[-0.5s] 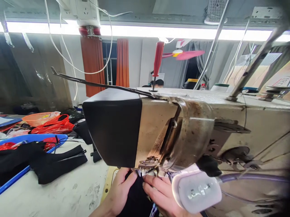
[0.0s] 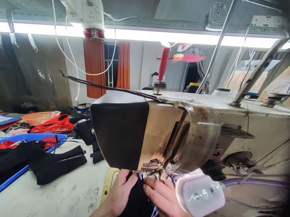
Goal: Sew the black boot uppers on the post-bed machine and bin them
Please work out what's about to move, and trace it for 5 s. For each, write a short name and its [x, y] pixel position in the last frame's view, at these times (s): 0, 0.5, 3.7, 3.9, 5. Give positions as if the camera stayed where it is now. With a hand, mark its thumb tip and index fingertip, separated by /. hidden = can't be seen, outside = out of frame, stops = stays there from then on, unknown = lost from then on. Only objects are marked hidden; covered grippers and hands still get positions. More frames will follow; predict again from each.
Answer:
black boot upper: [138, 201] [136, 201] [138, 208] stops
thread snips: [155, 212] [154, 210] outside outside hidden
left hand: [138, 170]/[141, 166] [137, 169]/[142, 166] [143, 184]/[131, 159] [141, 183]/[132, 160] [142, 183]/[136, 165]
right hand: [152, 192]/[142, 188] [151, 191]/[145, 185] [145, 213]/outside [144, 207]/outside [163, 173]/[162, 166]

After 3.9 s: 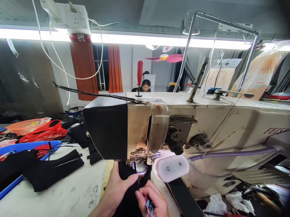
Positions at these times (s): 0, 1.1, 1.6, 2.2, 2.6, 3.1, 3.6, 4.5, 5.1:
black boot upper: [131, 193] [133, 192] [135, 186] [133, 191] [134, 188] [134, 186] [129, 183] outside outside
thread snips: [150, 207] hidden hidden [151, 208] [153, 201] [152, 197] [151, 195] outside outside
left hand: [134, 172]/[126, 155] [135, 172]/[129, 159] [125, 174]/[124, 166] [129, 173]/[134, 172] [129, 177]/[135, 173] [125, 173]/[134, 170] [121, 162]/[123, 162] outside/[69, 210] outside
right hand: [138, 191]/[139, 201] [153, 161]/[153, 157] [153, 170]/[156, 159] [147, 190]/[139, 179] [147, 191]/[139, 182] [153, 184]/[139, 174] [153, 181]/[140, 172] unknown

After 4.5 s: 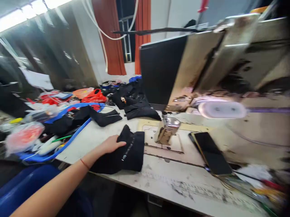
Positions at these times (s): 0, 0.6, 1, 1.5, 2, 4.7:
black boot upper: [121, 154] [106, 162] [108, 163] [108, 164] [108, 164] hidden
thread snips: [143, 154] [123, 161] [127, 161] [128, 163] [128, 162] hidden
left hand: [126, 141]/[121, 136] [112, 169]/[115, 169] [115, 167]/[118, 163] [115, 170]/[119, 169] [116, 169]/[120, 164] unknown

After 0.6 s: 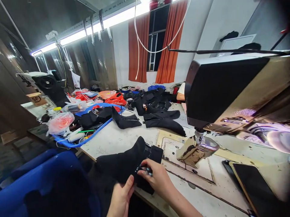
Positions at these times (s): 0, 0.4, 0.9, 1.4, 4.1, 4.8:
black boot upper: [128, 166] [131, 167] [131, 169] [132, 168] hidden [114, 205]
thread snips: [145, 170] [150, 171] [152, 174] [152, 173] hidden [136, 193]
left hand: [135, 176]/[136, 176] [139, 174]/[140, 171] [139, 177]/[142, 178] [141, 177]/[143, 172] unknown
right hand: [141, 172]/[142, 167] [150, 171]/[151, 172] [152, 174]/[153, 177] [151, 172]/[152, 174] unknown

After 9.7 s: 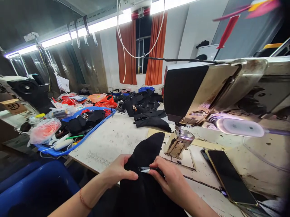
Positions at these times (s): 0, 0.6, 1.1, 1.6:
black boot upper: [144, 178] [146, 181] [146, 184] [147, 187]
thread snips: [148, 170] [150, 172] [156, 169] [154, 177]
left hand: [140, 179]/[142, 167] [140, 181]/[143, 169] [141, 184]/[146, 169] [142, 188]/[147, 173]
right hand: [151, 169]/[152, 170] [151, 169]/[154, 171] [156, 168]/[159, 170] [154, 174]/[159, 178]

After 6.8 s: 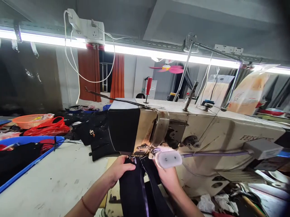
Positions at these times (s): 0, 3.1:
black boot upper: [140, 188] [137, 180]
right hand: [150, 161]/[148, 152] [148, 165]/[140, 162]

